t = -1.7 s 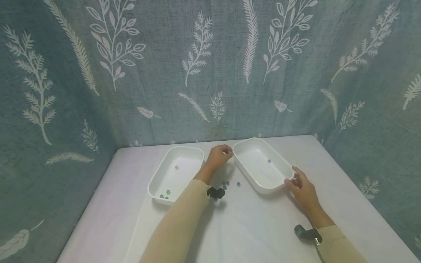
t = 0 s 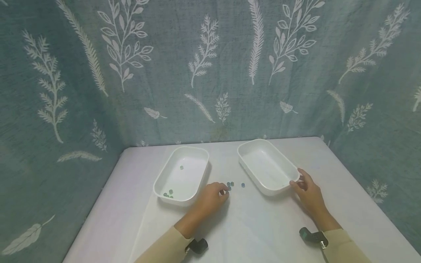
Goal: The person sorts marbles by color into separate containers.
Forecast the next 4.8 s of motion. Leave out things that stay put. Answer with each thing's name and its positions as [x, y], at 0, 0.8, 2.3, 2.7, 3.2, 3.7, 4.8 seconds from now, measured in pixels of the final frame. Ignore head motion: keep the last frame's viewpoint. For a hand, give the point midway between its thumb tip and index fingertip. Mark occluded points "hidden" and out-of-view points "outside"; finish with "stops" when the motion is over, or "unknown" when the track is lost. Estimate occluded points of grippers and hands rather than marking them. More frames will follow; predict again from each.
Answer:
blue glass marble: hidden [218, 196] [232, 188] [234, 179] [237, 174] [237, 168] [238, 159]
left hand: [222, 192] [216, 196] [228, 186] [229, 177] [233, 171] [235, 165] [237, 158]

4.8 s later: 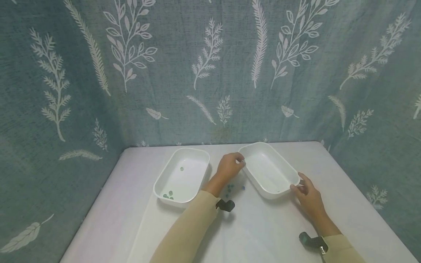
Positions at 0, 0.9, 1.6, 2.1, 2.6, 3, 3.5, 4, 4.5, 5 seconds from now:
blue glass marble: [243, 161] [245, 159] [288, 185] stops
blue glass marble: [227, 195] [227, 195] [227, 195] [227, 195] [227, 195] [227, 195] [227, 195] [227, 194] [232, 192] [237, 181]
left hand: [239, 160] [239, 158] [235, 160] [233, 164] [232, 176] [228, 187] [225, 192] [225, 194] [227, 190] [232, 179]

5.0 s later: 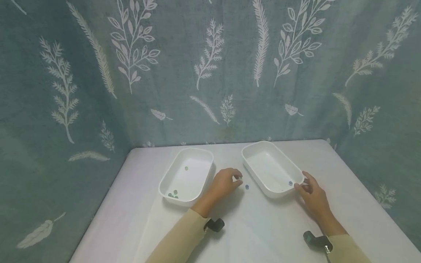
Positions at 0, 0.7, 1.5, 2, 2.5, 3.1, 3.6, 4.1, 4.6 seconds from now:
blue glass marble: [240, 180] [244, 171] [247, 165] [248, 163] [247, 162] [247, 160] [288, 184] stops
left hand: [235, 178] [239, 170] [243, 164] [244, 162] [243, 160] [243, 158] [242, 158] [240, 159] [237, 165]

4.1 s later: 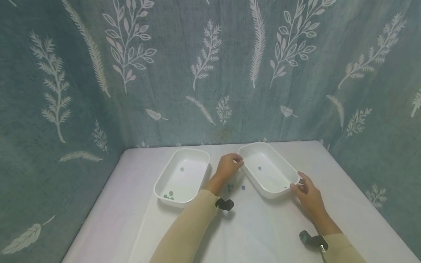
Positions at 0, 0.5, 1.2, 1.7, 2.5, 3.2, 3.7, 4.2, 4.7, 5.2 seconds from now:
blue glass marble: [230, 190] [230, 190] [230, 190] [229, 190] [228, 190] [229, 190] [234, 190] [240, 181] [244, 172] [246, 168]
left hand: [237, 160] [233, 166] [230, 179] [229, 186] [226, 190] [227, 191] [229, 189] [234, 180] [237, 171] [239, 166]

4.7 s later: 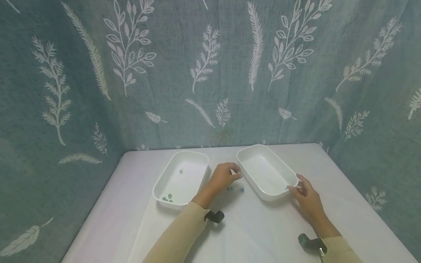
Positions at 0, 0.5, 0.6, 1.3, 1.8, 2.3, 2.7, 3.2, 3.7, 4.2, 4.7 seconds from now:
blue glass marble: [240, 174] [242, 169] [242, 168] [242, 164] [243, 161] [243, 158] [255, 162] stops
left hand: [236, 173] [237, 168] [237, 167] [238, 163] [238, 161] [238, 160] [238, 161] [237, 163] [236, 168] [232, 175] [229, 181]

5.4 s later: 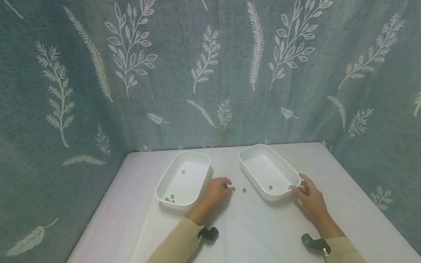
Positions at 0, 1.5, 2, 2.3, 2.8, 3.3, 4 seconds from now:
blue glass marble: [230, 188] [231, 184] [234, 180] [235, 177] [240, 170] [245, 167] [249, 168]
left hand: [227, 185] [227, 181] [230, 178] [232, 176] [236, 169] [240, 166] [244, 168]

